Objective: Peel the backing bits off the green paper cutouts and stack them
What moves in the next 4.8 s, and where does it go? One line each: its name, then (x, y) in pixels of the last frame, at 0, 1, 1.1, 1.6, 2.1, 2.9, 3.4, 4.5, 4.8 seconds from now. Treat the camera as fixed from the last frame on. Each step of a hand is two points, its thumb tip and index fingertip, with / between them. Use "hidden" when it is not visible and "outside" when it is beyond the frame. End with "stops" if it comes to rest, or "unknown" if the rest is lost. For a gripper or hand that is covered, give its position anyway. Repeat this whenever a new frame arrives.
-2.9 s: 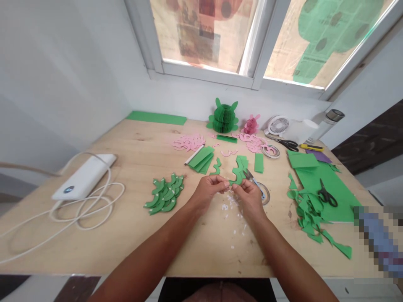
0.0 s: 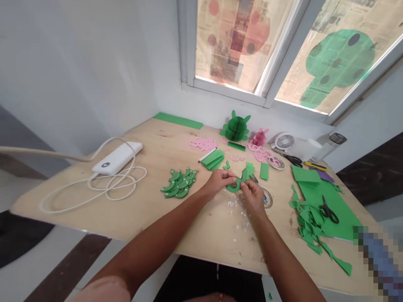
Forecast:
wavy green paper cutout stack: (237, 184) (239, 185) (239, 184) (240, 184) (238, 185) (238, 185) (240, 184) (235, 191) (234, 192)
wavy green cutout with white tape bits: hidden hidden hidden hidden (180, 177) (197, 176) (228, 175) (235, 183) (234, 183)
left hand: (239, 180)/(238, 181) (239, 179)/(237, 183) (239, 178)/(237, 183) (227, 167)/(228, 168) (177, 181)/(174, 178) (199, 175)/(196, 174) (233, 176)/(232, 169) (237, 183)/(232, 181) (238, 183)/(233, 181)

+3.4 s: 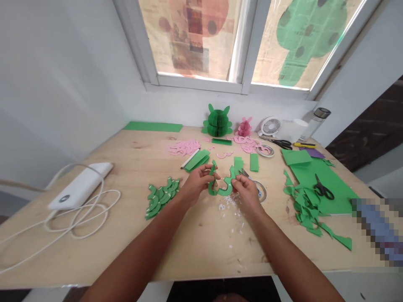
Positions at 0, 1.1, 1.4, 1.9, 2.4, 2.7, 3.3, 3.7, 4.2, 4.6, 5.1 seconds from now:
wavy green paper cutout stack: (228, 184) (224, 192) (224, 193) (224, 192) (221, 195) (221, 196) (222, 195) (222, 196) (222, 193) (221, 192) (226, 188)
wavy green cutout with white tape bits: (212, 178) (222, 184) (221, 185) (221, 187) (222, 185) (223, 186) (224, 187) (224, 187) (222, 185) stops
left hand: (218, 178)/(217, 169) (224, 185)/(219, 182) (225, 184)/(221, 182) (223, 186)/(222, 186) (224, 186)/(221, 186) (224, 188)/(223, 188) (224, 189)/(225, 190) (224, 189)/(224, 191) (223, 184)/(220, 184) (223, 183)/(220, 183) unknown
right hand: (231, 180)/(233, 186) (229, 184)/(232, 191) (228, 185)/(230, 191) (227, 185)/(228, 190) (230, 184)/(226, 184) (229, 185)/(226, 184) (229, 185)/(225, 186) (229, 185)/(226, 187) (232, 183)/(230, 179) (224, 186)/(228, 192) (227, 183)/(232, 189)

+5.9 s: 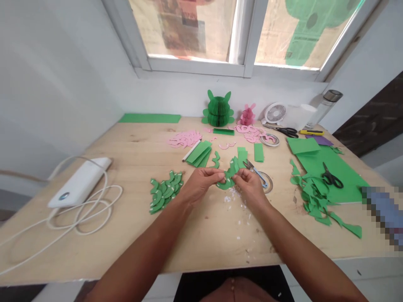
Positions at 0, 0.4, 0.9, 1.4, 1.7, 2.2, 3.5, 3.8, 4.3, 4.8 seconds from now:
left hand: (225, 175)/(225, 177) (229, 177)/(227, 177) (228, 174)/(225, 176) (226, 173)/(224, 175) (226, 173)/(224, 175) (226, 173)/(224, 175) (226, 173)/(224, 168) (227, 174)/(226, 169) stops

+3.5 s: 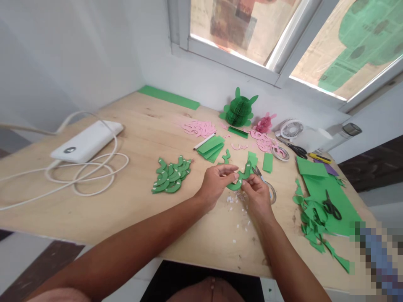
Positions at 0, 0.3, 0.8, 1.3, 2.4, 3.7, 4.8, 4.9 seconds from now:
right hand: (241, 181)/(243, 183) (241, 181)/(243, 184) (241, 182)/(242, 183) (241, 182)/(242, 184) (243, 182)/(244, 186) (250, 177)/(252, 172) (255, 178)/(255, 177) (256, 178)/(255, 178)

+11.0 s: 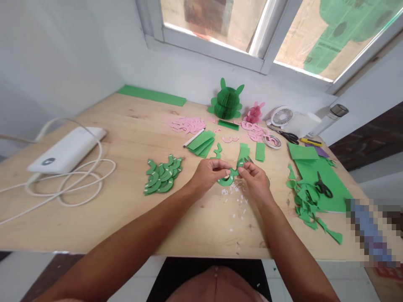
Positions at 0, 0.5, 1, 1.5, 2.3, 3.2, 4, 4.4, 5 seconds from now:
right hand: (238, 168)/(240, 171) (240, 167)/(240, 171) (237, 169)/(239, 174) (236, 170)/(238, 175) (238, 169)/(240, 176) (233, 176)/(233, 179) (231, 177)/(231, 179) (231, 177)/(232, 180) (229, 179)/(230, 182)

